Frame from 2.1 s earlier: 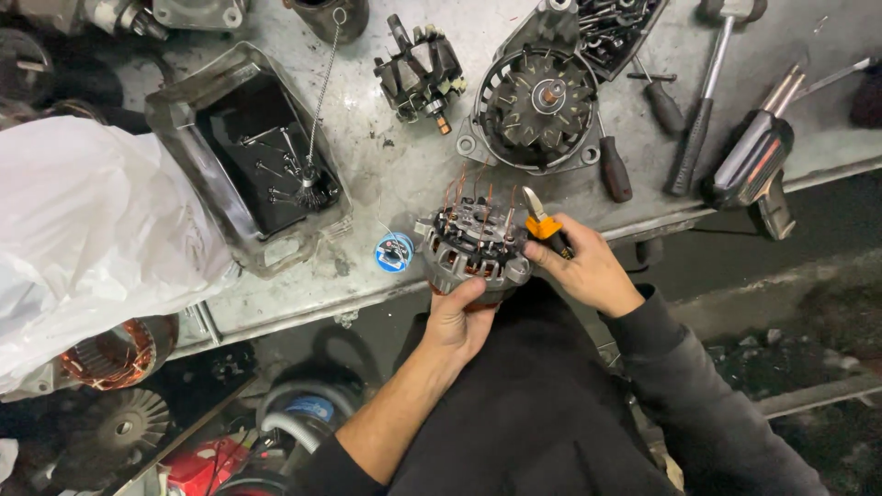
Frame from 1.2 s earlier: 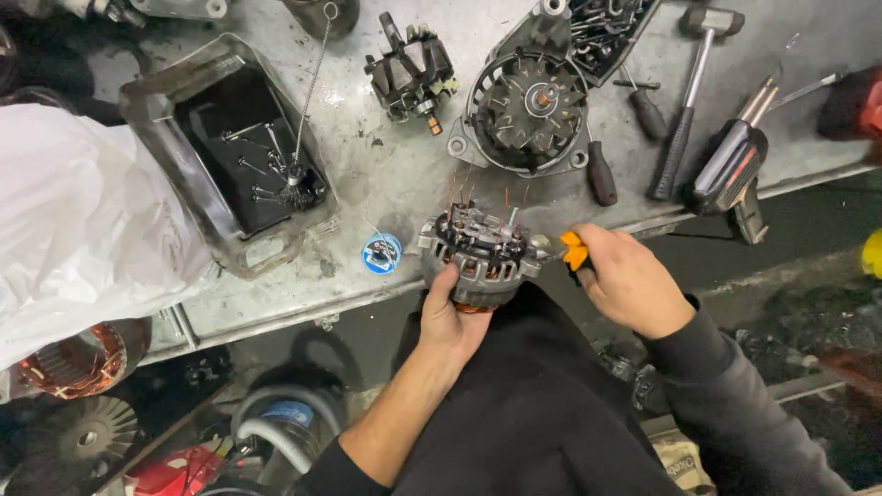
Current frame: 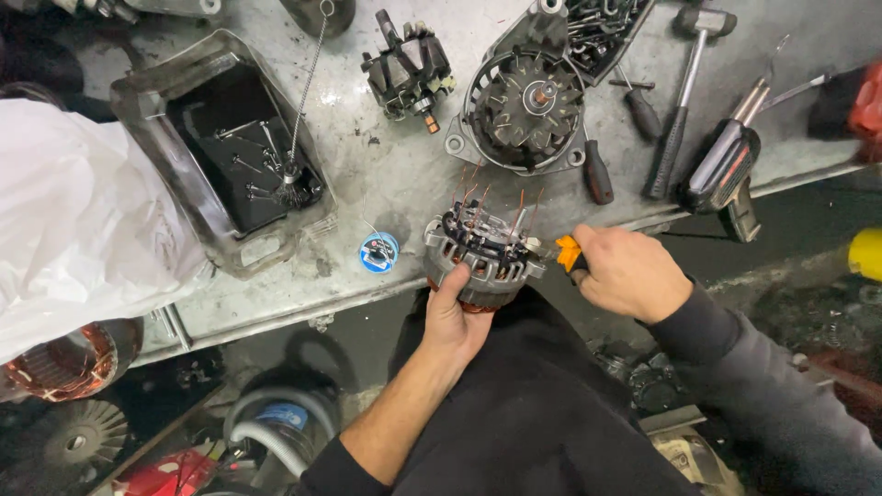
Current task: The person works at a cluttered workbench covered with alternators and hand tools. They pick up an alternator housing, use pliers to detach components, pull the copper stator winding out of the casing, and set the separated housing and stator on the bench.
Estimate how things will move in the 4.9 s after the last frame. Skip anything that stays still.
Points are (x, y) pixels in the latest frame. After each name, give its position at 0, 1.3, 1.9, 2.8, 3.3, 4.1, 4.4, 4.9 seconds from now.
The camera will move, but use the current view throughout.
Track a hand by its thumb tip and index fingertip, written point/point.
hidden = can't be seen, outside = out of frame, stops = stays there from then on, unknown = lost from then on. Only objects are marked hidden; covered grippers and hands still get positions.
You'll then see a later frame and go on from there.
orange-handled cutting pliers: (566, 252) (582, 238) (561, 256) (556, 244) (562, 289) (542, 261) stops
left hand: (465, 270)/(468, 236) (431, 248)/(464, 232) (478, 272)/(465, 226) (485, 280)/(467, 234) (465, 273)/(457, 238) (484, 279)/(470, 244) (484, 281)/(469, 245) (491, 286)/(479, 251)
right hand: (580, 274)/(589, 246) (564, 255)/(577, 242) (572, 282)/(570, 247) (551, 268)/(561, 249) (552, 304)/(537, 296) (553, 289)/(566, 262) stops

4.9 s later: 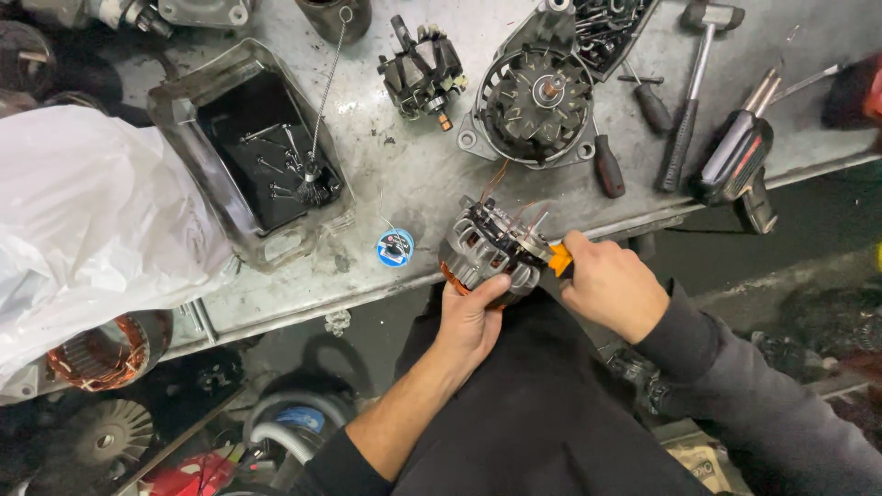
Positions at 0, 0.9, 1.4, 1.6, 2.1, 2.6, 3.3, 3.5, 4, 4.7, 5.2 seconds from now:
orange-handled cutting pliers: (558, 259) (560, 264) (558, 253) (565, 255) (571, 262) (592, 235) (583, 222) (577, 265) (562, 261) (587, 247) (584, 234)
left hand: (506, 280)/(493, 247) (522, 287)/(499, 248) (524, 284)/(505, 256) (529, 285)/(512, 265) (540, 295)/(529, 284) (510, 313)/(515, 280) (482, 266)/(511, 250) (489, 271)/(500, 247) (498, 273)/(501, 248) (499, 277)/(496, 246) (452, 270)/(498, 251)
right hand: (572, 278)/(580, 256) (570, 290)/(581, 265) (581, 285)/(591, 257) (586, 281)/(594, 256) (577, 284)/(589, 267) (562, 242)/(571, 243) (571, 242)/(586, 226) (596, 285)/(596, 261) (577, 286)/(586, 260) (563, 264)/(577, 253) (539, 255)/(546, 238)

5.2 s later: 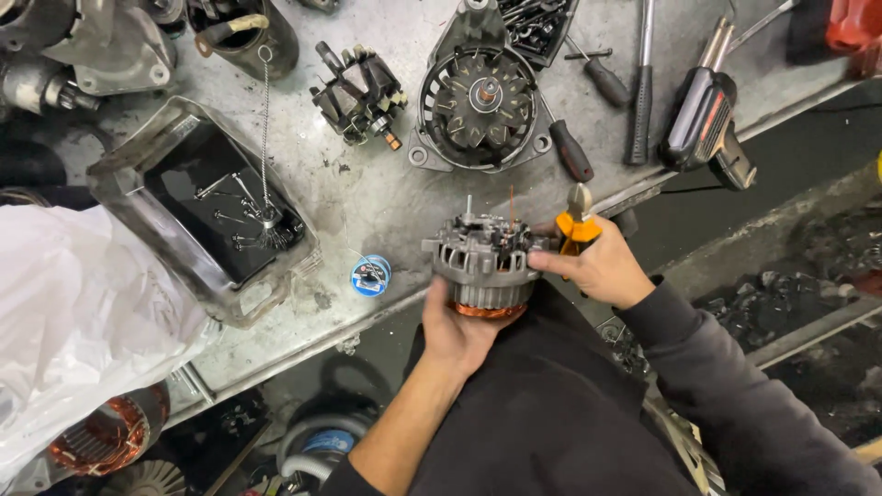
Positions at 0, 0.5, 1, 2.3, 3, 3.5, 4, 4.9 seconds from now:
silver alternator housing with copper stator: (488, 267) (479, 267) (479, 266) (479, 266) (484, 263) (473, 315) (492, 296) (523, 310)
orange-handled cutting pliers: (576, 230) (559, 252) (552, 255) (554, 235) (573, 236) (527, 221) (542, 222) (542, 222)
left hand: (448, 282)/(493, 254) (465, 285)/(479, 253) (477, 290)/(472, 249) (488, 299)/(479, 252) (422, 234)/(465, 236) (385, 308)/(441, 272) (429, 324)/(438, 244) (443, 327)/(457, 244)
right hand: (534, 257)/(539, 237) (573, 275)/(576, 248) (570, 277)/(574, 254) (520, 250)/(536, 237) (530, 249)/(539, 228) (541, 236)/(531, 198) (539, 277)/(504, 232) (613, 287)/(532, 218)

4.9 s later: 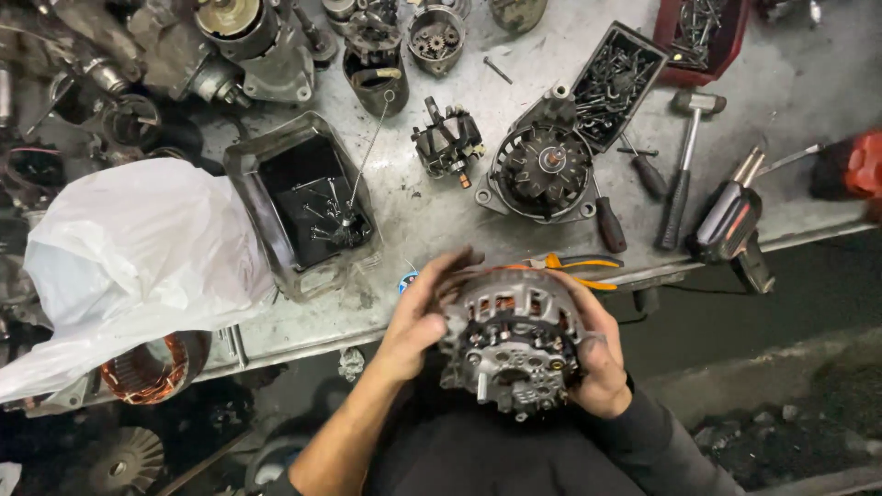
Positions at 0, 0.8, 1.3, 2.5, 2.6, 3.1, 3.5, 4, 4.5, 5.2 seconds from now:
silver alternator housing with copper stator: (514, 339) (490, 373) (484, 358) (459, 357) (461, 359) (463, 358) (464, 357) (464, 353) (466, 353) (471, 350)
orange-handled cutting pliers: (568, 267) (568, 267) (568, 267) (576, 356) (572, 349) (569, 347) (574, 350) (575, 354) (568, 356) (575, 325)
left hand: (443, 322)/(478, 266) (455, 318)/(497, 299) (461, 284)/(490, 290) (414, 296)/(453, 294) (417, 293)/(453, 291) (418, 293)/(456, 290) (416, 292)/(450, 287) (412, 293)/(448, 287) (414, 293)/(450, 287) (422, 290)/(457, 285)
right hand: (598, 341)/(548, 270) (547, 327)/(512, 322) (550, 333)/(517, 324) (615, 388)/(593, 334) (616, 386)/(589, 334) (617, 385)/(585, 328) (618, 386)/(594, 334) (614, 390)/(604, 343) (602, 390)/(587, 336) (562, 345)/(586, 326)

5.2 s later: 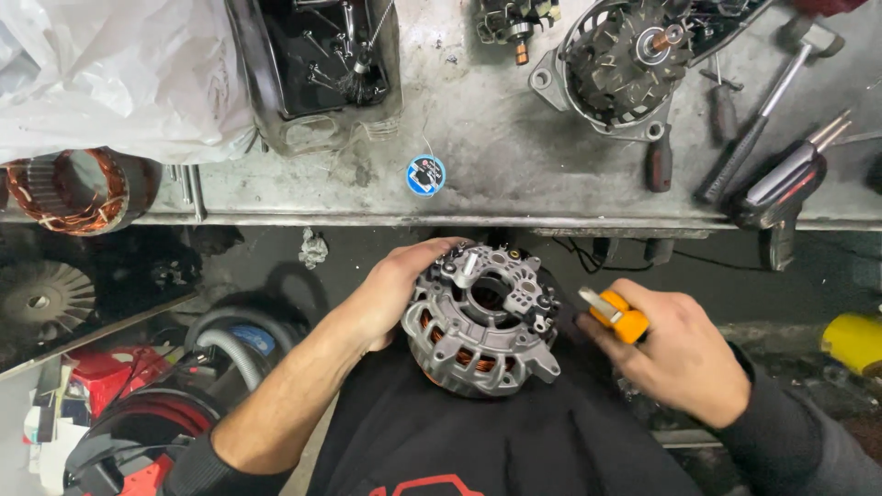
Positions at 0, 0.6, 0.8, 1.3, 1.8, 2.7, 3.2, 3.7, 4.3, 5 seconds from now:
orange-handled cutting pliers: (623, 318) (601, 322) (605, 319) (599, 318) (633, 336) (611, 320) stops
left hand: (443, 246)/(478, 247) (459, 250)/(491, 262) (464, 252)/(496, 270) (470, 255)/(508, 264) (464, 249)/(501, 261) stops
right hand: (581, 331)/(609, 316) (617, 349)/(597, 300) (564, 334)/(577, 304) (576, 366)/(580, 320) (657, 381)/(628, 307) (620, 359)/(595, 298) (642, 357)/(602, 276) (645, 360)/(602, 276) (648, 359)/(605, 278) (623, 354)/(611, 299)

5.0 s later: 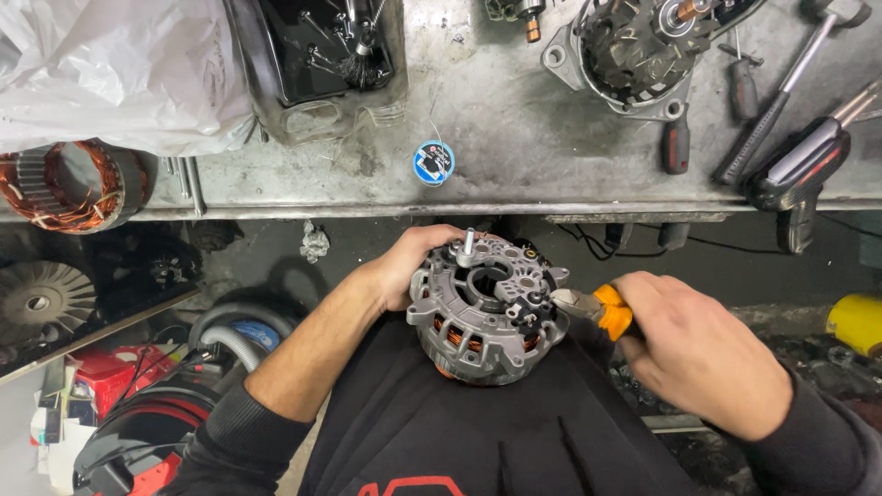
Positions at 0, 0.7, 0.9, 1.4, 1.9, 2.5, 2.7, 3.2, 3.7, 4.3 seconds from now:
silver alternator housing with copper stator: (485, 307) (481, 307) (465, 313) (454, 317) (466, 307) (470, 311) (471, 309) (460, 311) (457, 331) (459, 333)
orange-handled cutting pliers: (611, 311) (626, 286) (612, 289) (605, 313) (607, 313) (601, 311) (602, 310) (607, 284) (578, 273) (584, 262)
left hand: (462, 235)/(501, 243) (462, 237)/(509, 247) (477, 239)/(515, 256) (484, 278)/(505, 262) (465, 246)/(485, 236) (483, 227)/(493, 236) (482, 225)/(495, 234) (470, 236)/(487, 244) (476, 298)/(508, 271) (497, 286)/(523, 276)
right hand: (627, 341)/(615, 285) (591, 298)/(622, 285) (607, 309)/(617, 276) (620, 340)/(601, 275) (638, 355)/(616, 280) (637, 347)/(606, 277) (629, 340)/(612, 286) (600, 301)/(606, 271) (609, 303)/(578, 241) (610, 286)/(582, 233)

